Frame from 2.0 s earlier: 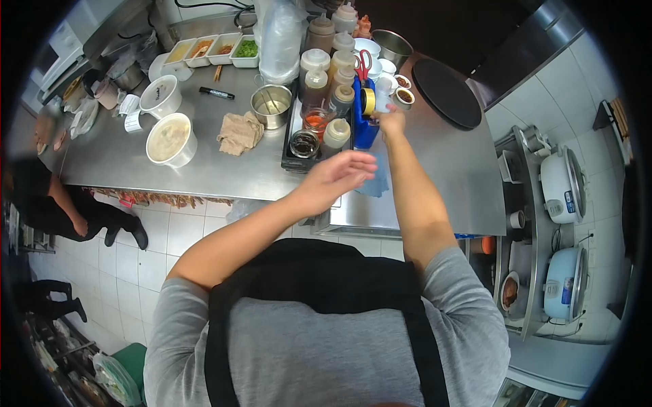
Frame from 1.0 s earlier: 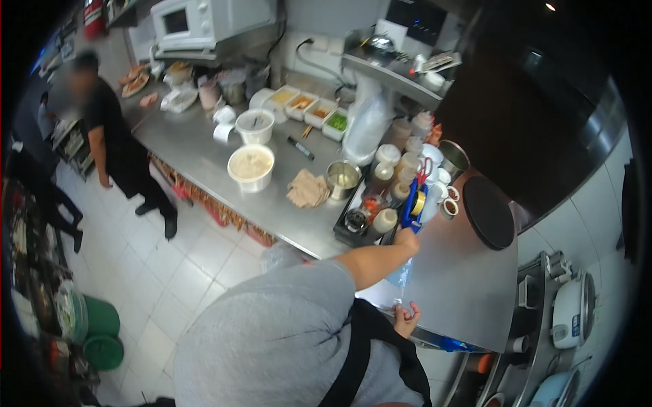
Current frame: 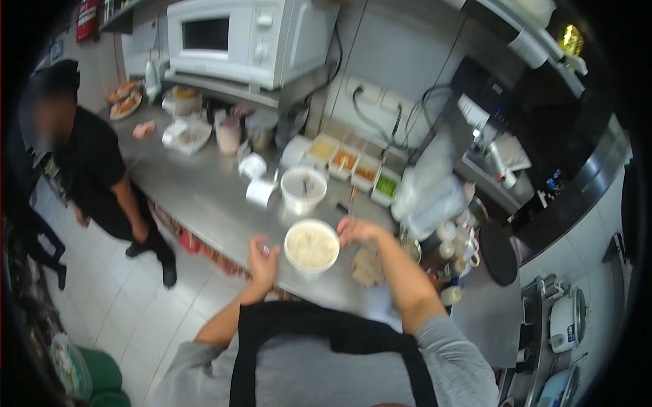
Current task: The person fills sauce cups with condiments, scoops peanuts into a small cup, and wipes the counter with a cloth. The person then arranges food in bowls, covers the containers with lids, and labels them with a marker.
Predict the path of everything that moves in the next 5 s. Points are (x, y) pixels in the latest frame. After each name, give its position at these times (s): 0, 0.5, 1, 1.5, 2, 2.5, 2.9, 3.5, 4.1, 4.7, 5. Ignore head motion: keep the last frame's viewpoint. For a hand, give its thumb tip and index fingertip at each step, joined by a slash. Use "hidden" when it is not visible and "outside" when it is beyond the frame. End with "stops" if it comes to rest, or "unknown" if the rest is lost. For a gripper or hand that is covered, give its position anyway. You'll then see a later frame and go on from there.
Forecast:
black marker pen: (344, 211) (344, 211) (344, 211) (351, 214) (361, 230) (354, 235) (403, 201) (344, 222) (344, 226) (335, 232) (330, 231)
black marker cap: (342, 207) (342, 207) (342, 207) (346, 206) (334, 239) (323, 247) (279, 245) (292, 256) stops
strip of clear tape: (306, 240) (291, 248) (303, 244) hidden hidden hidden hidden hidden hidden hidden hidden
white lidded tub of cream-colored food: (312, 246) (312, 246) (302, 243) (302, 231) stops
left hand: (275, 247)/(262, 238) (260, 226)/(263, 220) (282, 222)/(291, 223) (310, 249)/(301, 215) (332, 246)/(331, 235) (330, 255)/(333, 255) (280, 249)/(282, 240) (291, 260)/(298, 241) (290, 259)/(290, 250) stops
right hand: (339, 242)/(338, 231) (322, 231)/(320, 227) (319, 224)/(316, 217) (351, 223)/(356, 215) (348, 209)/(347, 206) (356, 211)/(336, 204) (427, 185)/(401, 184) (336, 210)/(333, 216) (335, 215)/(334, 219) (319, 228)/(322, 228) (313, 228)/(317, 228)

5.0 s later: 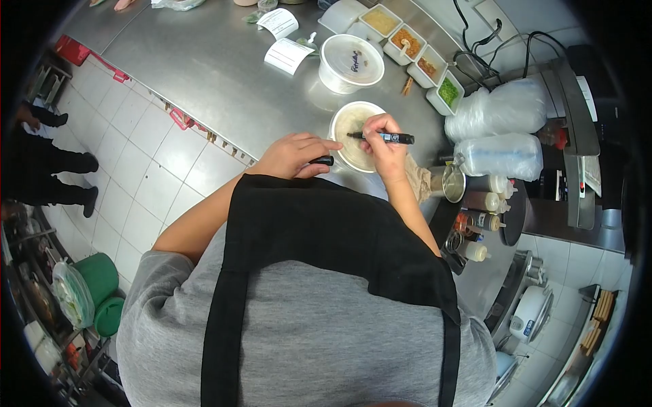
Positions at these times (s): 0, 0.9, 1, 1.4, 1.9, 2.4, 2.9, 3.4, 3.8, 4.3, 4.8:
black marker pen: (383, 136) (388, 136) (389, 136) (392, 135) (396, 136) (398, 136) (405, 134) (409, 135) (401, 145) (382, 171) (387, 196)
black marker cap: (323, 160) (323, 160) (323, 161) (322, 161) (322, 161) (323, 161) (322, 161) (321, 161) (329, 152) (334, 170) (355, 181)
left hand: (326, 171)/(324, 157) (326, 172)/(322, 159) (326, 172)/(322, 159) (325, 172)/(325, 158) (325, 172)/(323, 159) (322, 170)/(331, 154) (322, 170)/(331, 153) (322, 170)/(333, 153) (330, 165)/(336, 148) (335, 187)/(336, 170) (360, 210)/(353, 186)
right hand: (366, 130)/(371, 131) (374, 127)/(377, 130) (376, 127)/(380, 130) (379, 126)/(382, 129) (382, 125)/(385, 131) (384, 126)/(388, 131) (394, 124)/(397, 129) (399, 123)/(401, 128) (390, 133)/(392, 137) (372, 182)/(383, 170) (388, 212)/(392, 208)

